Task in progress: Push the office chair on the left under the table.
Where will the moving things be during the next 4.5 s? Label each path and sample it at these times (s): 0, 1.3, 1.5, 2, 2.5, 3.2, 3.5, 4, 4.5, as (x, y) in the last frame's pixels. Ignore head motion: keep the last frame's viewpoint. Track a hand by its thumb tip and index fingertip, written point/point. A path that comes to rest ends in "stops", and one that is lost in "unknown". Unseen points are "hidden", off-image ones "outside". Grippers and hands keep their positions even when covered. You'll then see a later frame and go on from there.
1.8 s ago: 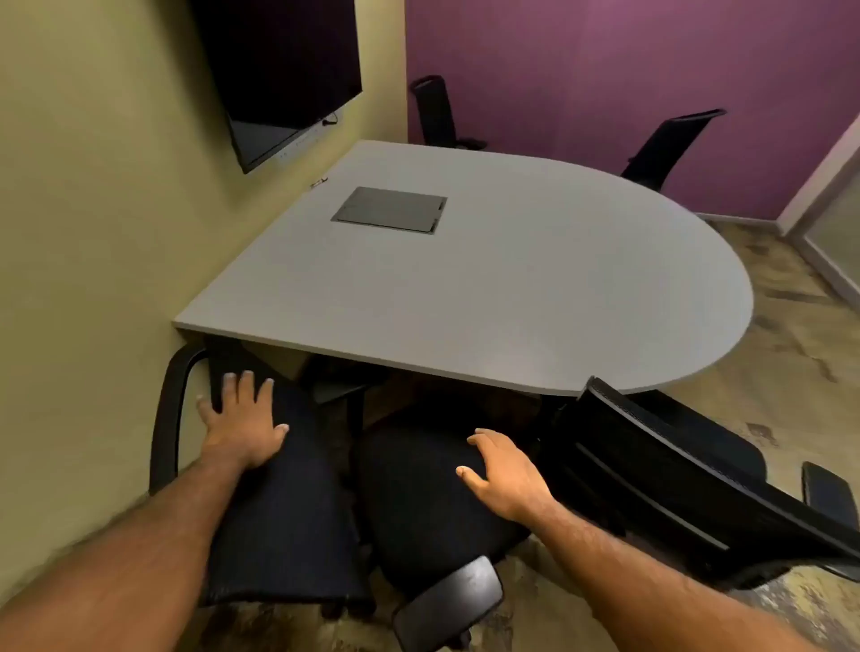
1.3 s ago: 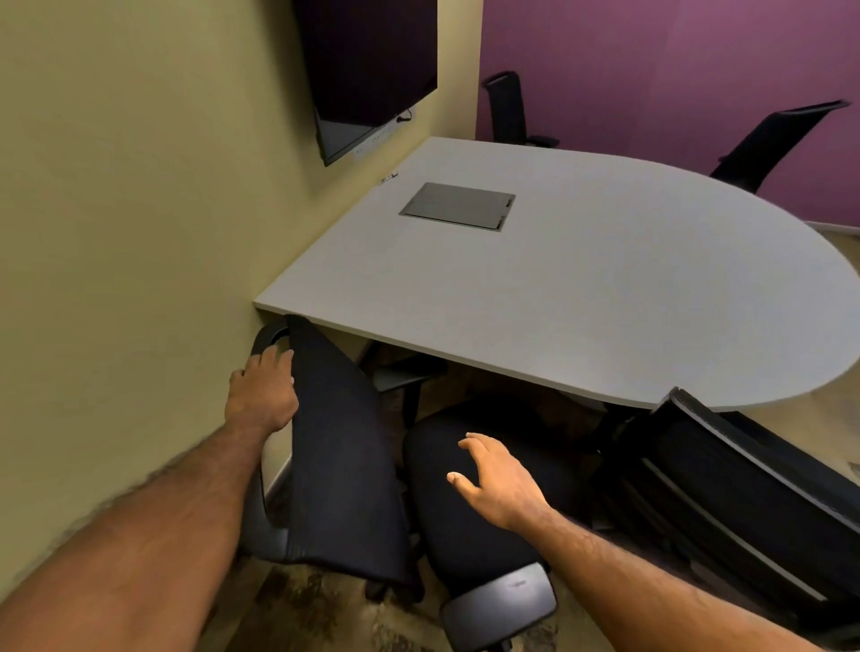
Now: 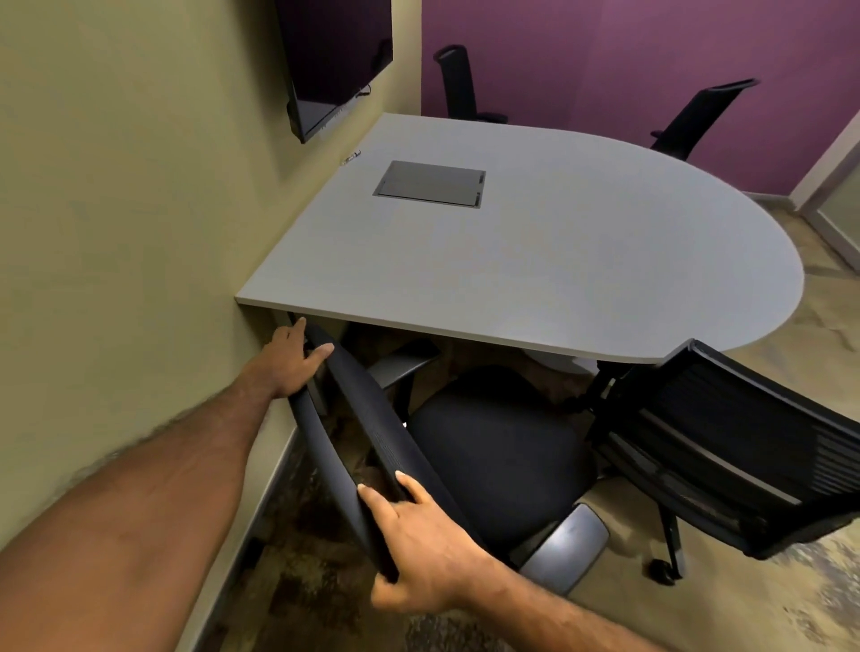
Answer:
black office chair: (423, 464) (462, 441) (467, 436) (446, 425) (420, 401) (387, 372) (381, 351) (384, 335) (382, 331)
left hand: (328, 344)/(299, 322) (347, 354)/(335, 372) (350, 355)/(333, 371) (332, 365)/(319, 380) (347, 346)/(318, 349) (333, 351)/(325, 321) (336, 328)/(328, 304) (333, 302)/(329, 281) (334, 294)/(328, 276)
right hand: (379, 566)/(361, 474) (507, 520)/(499, 437) (517, 495)/(514, 426) (526, 443)/(522, 416) (448, 402)/(475, 401) (409, 364)/(429, 334) (407, 342)/(427, 316) (400, 314)/(420, 298) (401, 310)/(419, 290)

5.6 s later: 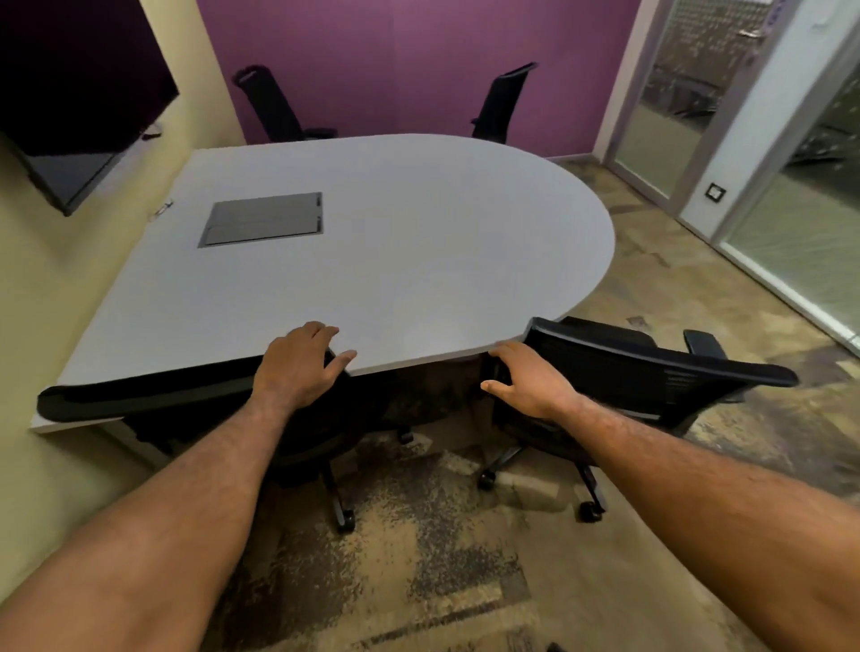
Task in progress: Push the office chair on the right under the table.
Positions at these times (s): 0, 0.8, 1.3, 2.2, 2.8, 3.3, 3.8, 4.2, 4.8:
black slatted-back office chair: (618, 397) (597, 390) (595, 397) (597, 417) (575, 419) (545, 413) (543, 415) (542, 410) (541, 391)
left hand: (351, 350)/(333, 329) (591, 319)/(564, 298) (613, 336)/(578, 323) (665, 399)/(591, 384) (690, 415)/(616, 412) (637, 401)/(569, 398) (603, 390)/(543, 386) (604, 373)/(545, 371) (607, 340)/(551, 346)
right hand: (481, 383)/(491, 350) (718, 351)/(727, 341) (733, 364)/(735, 359) (751, 380)/(747, 393) (742, 361)/(729, 372) (689, 340)/(679, 354) (672, 346)/(668, 360) (669, 326)/(665, 344) (653, 292)/(652, 312)

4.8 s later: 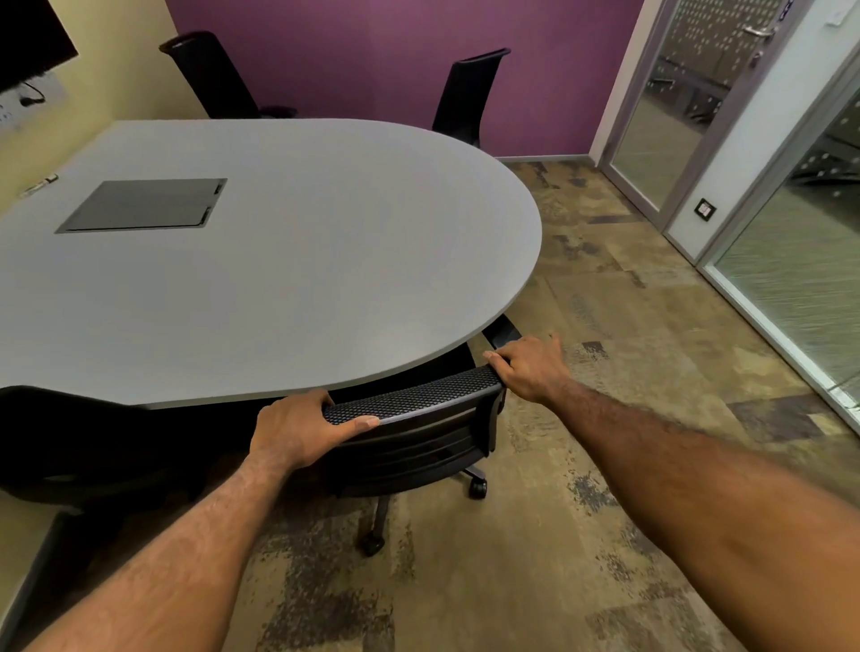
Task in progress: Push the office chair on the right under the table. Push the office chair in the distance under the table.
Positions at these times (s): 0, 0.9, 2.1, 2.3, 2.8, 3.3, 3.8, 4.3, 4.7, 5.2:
black slatted-back office chair: (410, 437) (439, 423) (397, 464) (397, 464) (397, 464) (397, 464) hidden hidden hidden hidden
left hand: (376, 420)/(336, 412) (427, 407)/(375, 398) (541, 313)/(504, 328) (579, 290)/(545, 308) (602, 279)/(579, 281) (604, 212)/(579, 212) (607, 160)/(582, 158) (584, 126)/(559, 125) (545, 103)/(524, 100) (516, 68)/(498, 64)
right hand: (487, 349)/(495, 372) (515, 329)/(516, 350) (612, 302)/(614, 300) (651, 284)/(652, 283) (686, 272)/(685, 273) (674, 206)/(675, 207) (661, 155)/(660, 156) (623, 125)/(620, 125) (584, 97)/(582, 98) (547, 70)/(543, 70)

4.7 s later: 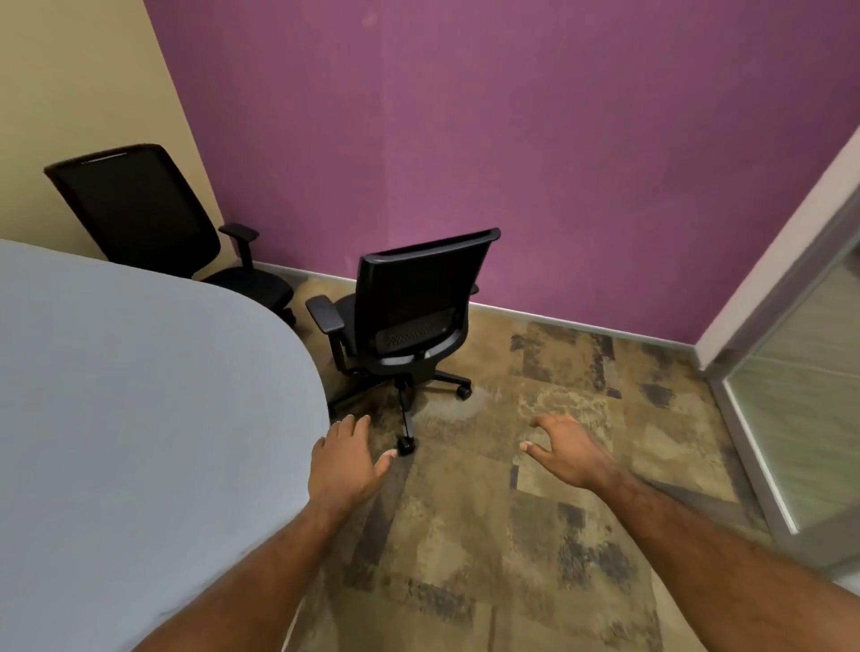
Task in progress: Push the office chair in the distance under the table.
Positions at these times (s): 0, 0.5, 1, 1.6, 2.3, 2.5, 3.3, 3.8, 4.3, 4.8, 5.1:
black office chair: (403, 327) (403, 327) (403, 327) (416, 296) (411, 303) (407, 307) (399, 307) (392, 304) (376, 311) (348, 322) (343, 323)
left hand: (396, 445)/(366, 412) (408, 315)/(381, 297) (408, 254)/(378, 241) (396, 241)/(374, 247) (396, 256)/(386, 278) (396, 258)/(388, 281) (451, 247)/(412, 260) (447, 236)/(408, 256) (429, 231)/(393, 255) (399, 227)/(365, 256) (390, 223)/(358, 254)
right hand: (521, 442)/(532, 424) (503, 314)/(507, 304) (482, 248)/(489, 238) (476, 226)/(484, 229) (461, 228)/(464, 232) (456, 226)/(458, 230) (447, 219)/(440, 225) (430, 212)/(424, 218) (396, 214)/(391, 221) (354, 215)/(350, 224) (339, 212)/(338, 220)

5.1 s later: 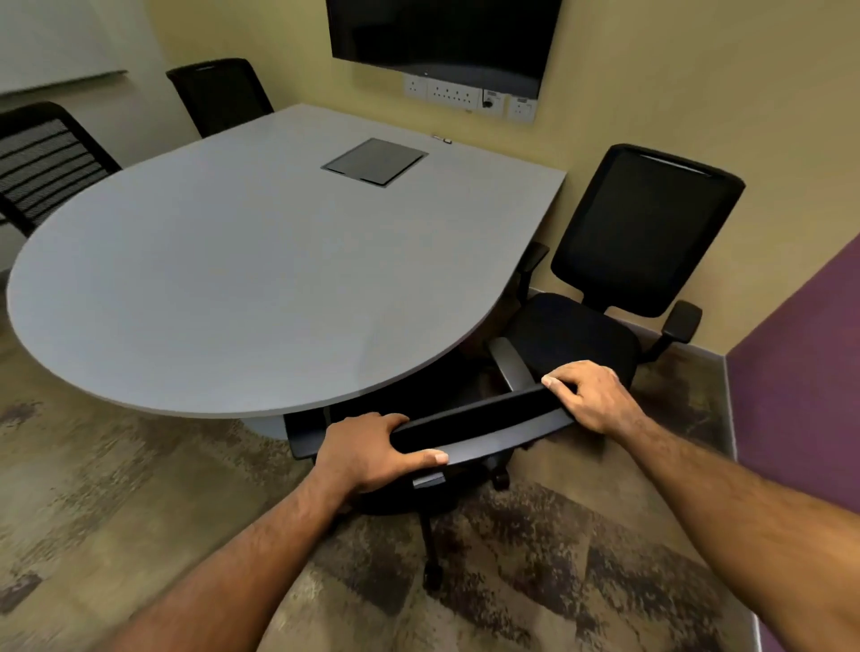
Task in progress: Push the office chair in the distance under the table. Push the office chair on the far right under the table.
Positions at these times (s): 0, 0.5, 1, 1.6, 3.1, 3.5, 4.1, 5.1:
black office chair: (430, 444) (443, 434) (455, 422) (466, 419) (481, 377) stops
left hand: (447, 454)/(414, 411) (505, 430)/(452, 403) (528, 398)/(485, 387) (560, 384)/(507, 386) (619, 252)/(577, 260) (617, 243)/(585, 247) (668, 205)/(637, 211) (756, 195)/(721, 185)
right hand: (549, 378)/(545, 384) (569, 346)/(565, 357) (582, 318)/(578, 332) (593, 315)/(585, 320) (669, 255)/(661, 241) (682, 217)/(677, 204) (698, 160)/(695, 148) (727, 177)/(719, 173)

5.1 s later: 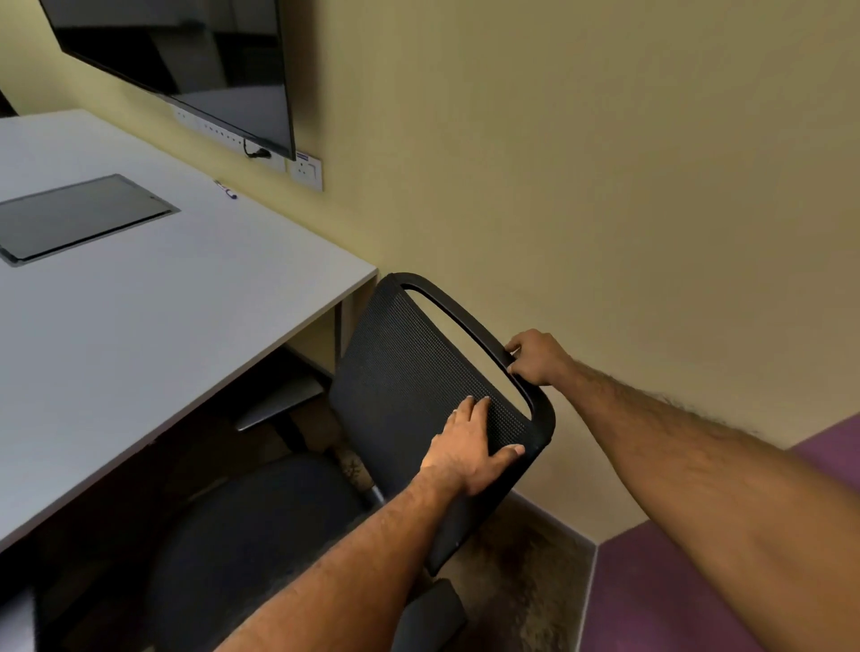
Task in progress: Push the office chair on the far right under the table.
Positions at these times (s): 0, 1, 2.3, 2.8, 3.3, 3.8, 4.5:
black office chair: (383, 477) (386, 529) (316, 463) (308, 441) (298, 421) (279, 405) (278, 405)
left hand: (520, 446)/(483, 393) (578, 594)/(503, 483) (294, 515)/(298, 423) (287, 465)/(272, 392) (249, 437)/(235, 373) (216, 414)/(199, 371) (209, 417)/(177, 386)
right hand: (510, 371)/(508, 353) (486, 397)/(478, 375) (375, 359)/(393, 345) (346, 334)/(365, 325) (316, 316)/(336, 307) (296, 311)/(317, 298) (287, 324)/(308, 307)

